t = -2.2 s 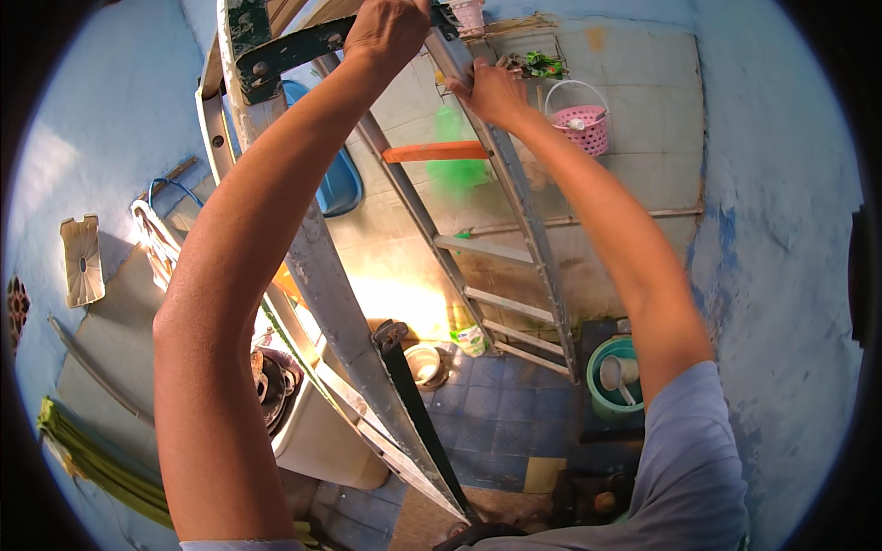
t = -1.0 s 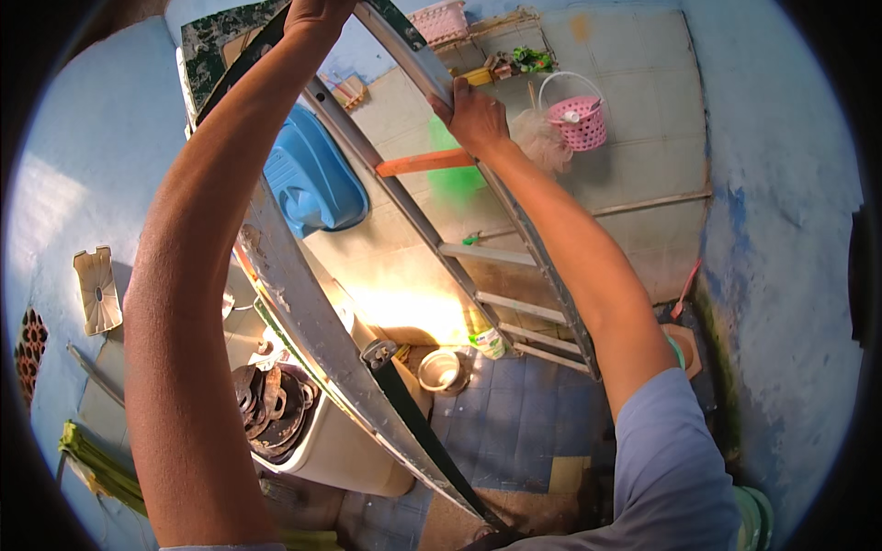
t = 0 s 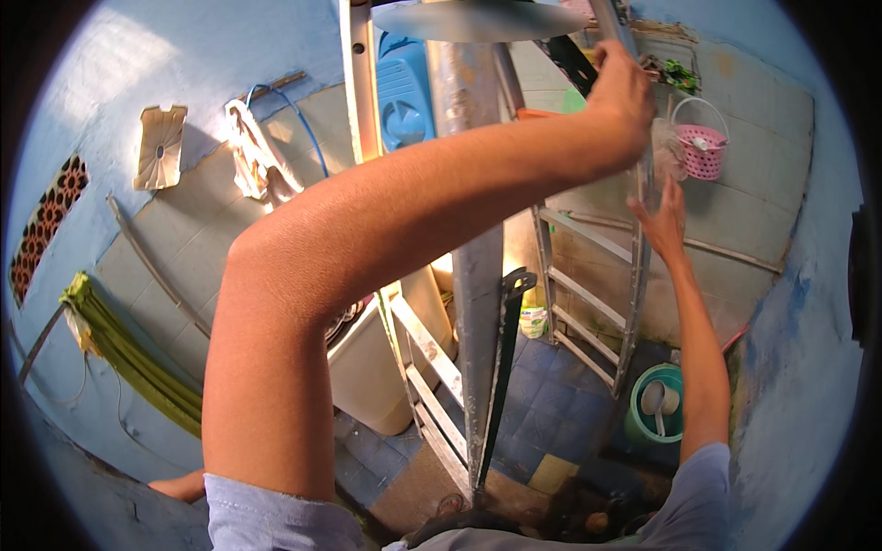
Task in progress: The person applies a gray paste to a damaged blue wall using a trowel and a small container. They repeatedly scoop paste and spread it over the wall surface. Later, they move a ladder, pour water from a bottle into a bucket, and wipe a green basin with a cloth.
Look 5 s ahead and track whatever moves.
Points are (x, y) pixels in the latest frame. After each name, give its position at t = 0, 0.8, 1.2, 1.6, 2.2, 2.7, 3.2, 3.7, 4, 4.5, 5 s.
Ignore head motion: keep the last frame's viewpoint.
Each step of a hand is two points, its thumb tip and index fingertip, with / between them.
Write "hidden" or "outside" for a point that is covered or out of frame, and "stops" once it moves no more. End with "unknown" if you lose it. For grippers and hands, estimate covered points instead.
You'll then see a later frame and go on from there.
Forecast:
clear plastic bottle: hidden (293, 493) (293, 493) (317, 498) (492, 497) (538, 524) (537, 518) (534, 478) (549, 472) (537, 474) (562, 462)
left hand: (617, 125)/(614, 102) (383, 418)/(393, 422) (307, 530)/(305, 529) (297, 495)/(296, 492) (478, 512)/(487, 465) (514, 516)/(537, 511) (518, 512)/(547, 492) (516, 468)/(523, 456) (526, 457)/(521, 454) (518, 462)/(508, 464) (546, 463)/(541, 456)
right hand: (630, 201)/(669, 174) (568, 484)/(572, 486) (558, 518)/(560, 522) (544, 516)/(552, 518) (474, 515)/(516, 481) (519, 533)/(554, 520) (514, 523)/(550, 511) (630, 482)/(640, 485) (657, 431)/(666, 436) (663, 419)/(664, 423) (656, 420)/(658, 423)

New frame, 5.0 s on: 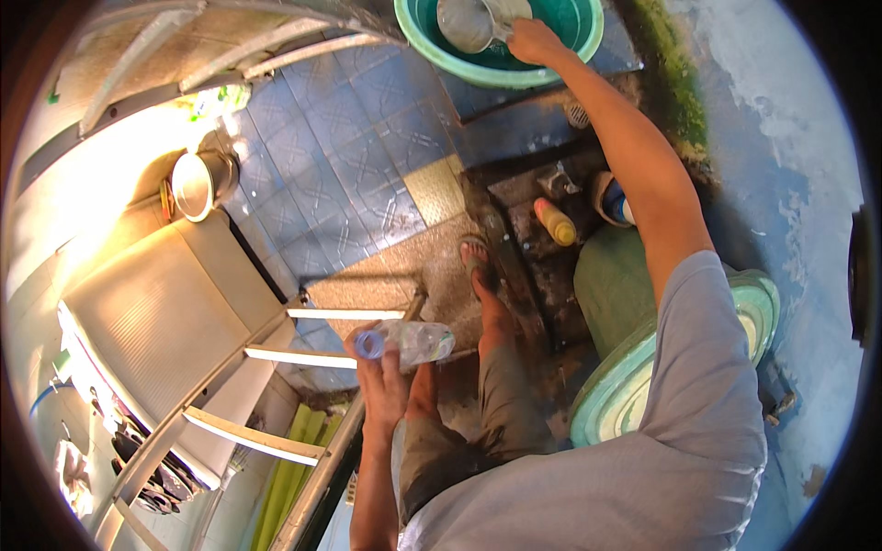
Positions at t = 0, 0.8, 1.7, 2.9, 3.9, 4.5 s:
clear plastic bottle: (407, 342) (419, 55) outside outside outside outside
white plastic water dipper: (475, 22) outside hidden hidden hidden hidden
left hand: (388, 340)/(373, 324) (463, 6)/outside outside outside outside outside
right hand: (507, 37)/(515, 37) (693, 18)/(696, 42) unknown

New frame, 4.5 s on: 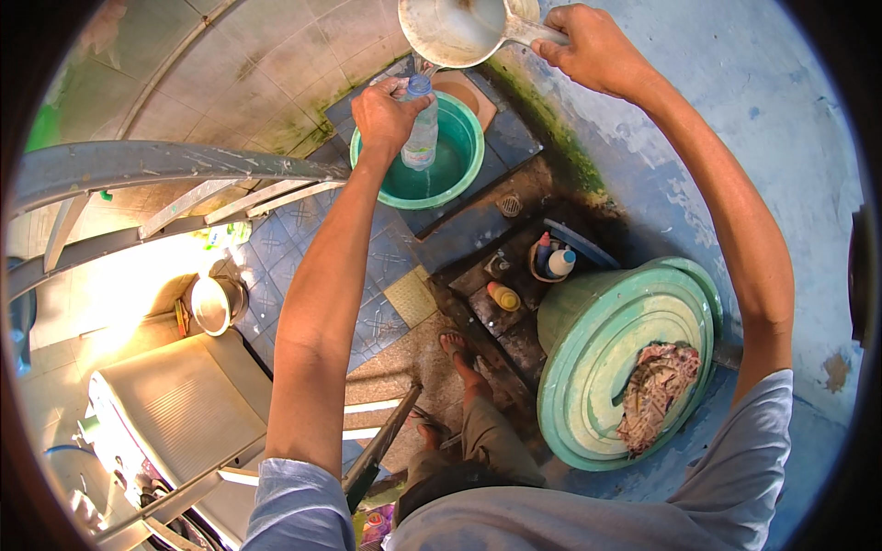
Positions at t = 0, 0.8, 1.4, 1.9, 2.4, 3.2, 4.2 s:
white plastic water dipper: (459, 26) (456, 20) (451, 16) (447, 15) (443, 17) (428, 17) (407, 23)
left hand: (430, 100)/(402, 85) (432, 95)/(406, 84) (427, 93)/(402, 83) (428, 94)/(401, 84) (429, 93)/(401, 84) (423, 95)/(396, 84) (411, 93)/(382, 83)
right hand: (545, 46)/(559, 41) (547, 42)/(560, 37) (547, 38)/(560, 31) (546, 36)/(560, 30) (545, 40)/(557, 33) (535, 44)/(550, 42) (502, 65)/(508, 41)

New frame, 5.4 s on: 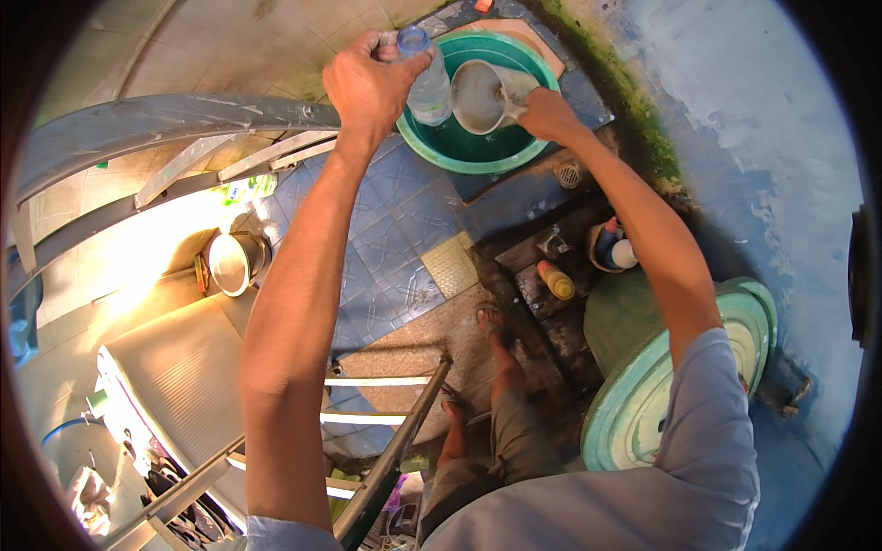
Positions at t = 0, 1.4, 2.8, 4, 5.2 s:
clear plastic bottle: (426, 80) (475, 88) (489, 84) (487, 85) outside
white plastic water dipper: (487, 96) outside outside outside (469, 118)
left hand: (428, 54)/(394, 56) (483, 64)/(446, 57) (495, 59)/(457, 45) (492, 60)/(448, 57) outside
right hand: (526, 115)/(532, 114) (659, 16)/outside (683, 18)/outside (642, 39)/(646, 23) (518, 328)/(533, 309)

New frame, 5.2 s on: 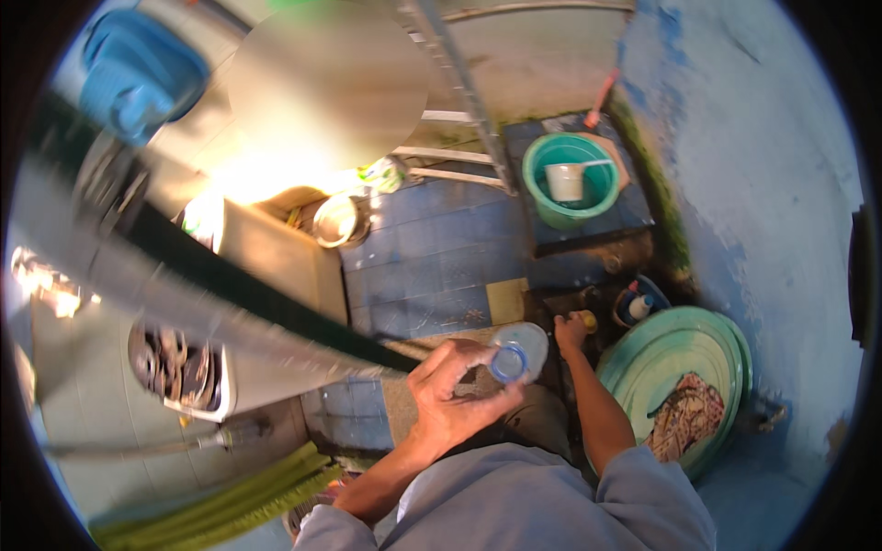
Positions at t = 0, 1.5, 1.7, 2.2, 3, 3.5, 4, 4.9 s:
clear plastic bottle: (517, 354) (265, 524) (277, 526) hidden hidden hidden hidden hidden
left hand: (513, 375)/(493, 354) (238, 529)/(243, 542) (247, 535)/(257, 547) (234, 533)/outside (284, 381)/(283, 373) (385, 426)/(395, 413) (449, 490)/(455, 475) (372, 350)/(314, 310)
right hand: (557, 316)/(569, 312) (552, 335)/(554, 336) (553, 338)/(554, 338) (545, 360)/(552, 356) (522, 410)/(523, 416) (522, 478)/(510, 461) (505, 461)/(491, 436) (555, 372)/(549, 372)

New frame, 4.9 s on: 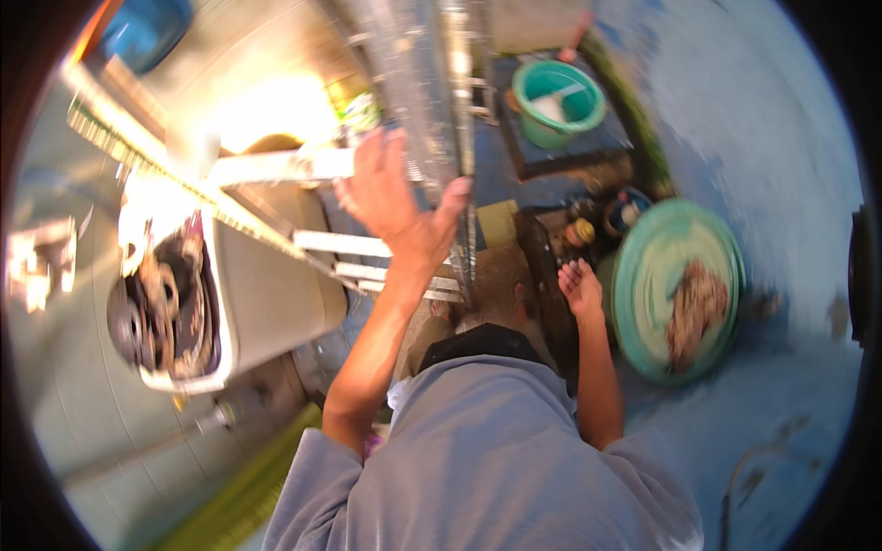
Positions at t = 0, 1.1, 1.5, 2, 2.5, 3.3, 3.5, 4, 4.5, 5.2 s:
left hand: (466, 184)/(397, 146) (464, 187)/(418, 159) (539, 233)/(536, 221) (570, 231)/(562, 191) (329, 57)/(314, 59) (355, 101)/(346, 101) (350, 96)/(344, 99) (338, 91)/(330, 102) (299, 146)/(295, 123) (300, 131)/(291, 122)
right hand: (581, 260)/(572, 263) (577, 217)/(571, 228) (586, 201)/(554, 175) (578, 188)/(574, 186) (579, 224)/(579, 232) (587, 249)/(583, 252) (586, 251)/(583, 252) (574, 243)/(573, 246) (568, 254)/(568, 255) (576, 254)/(575, 256)

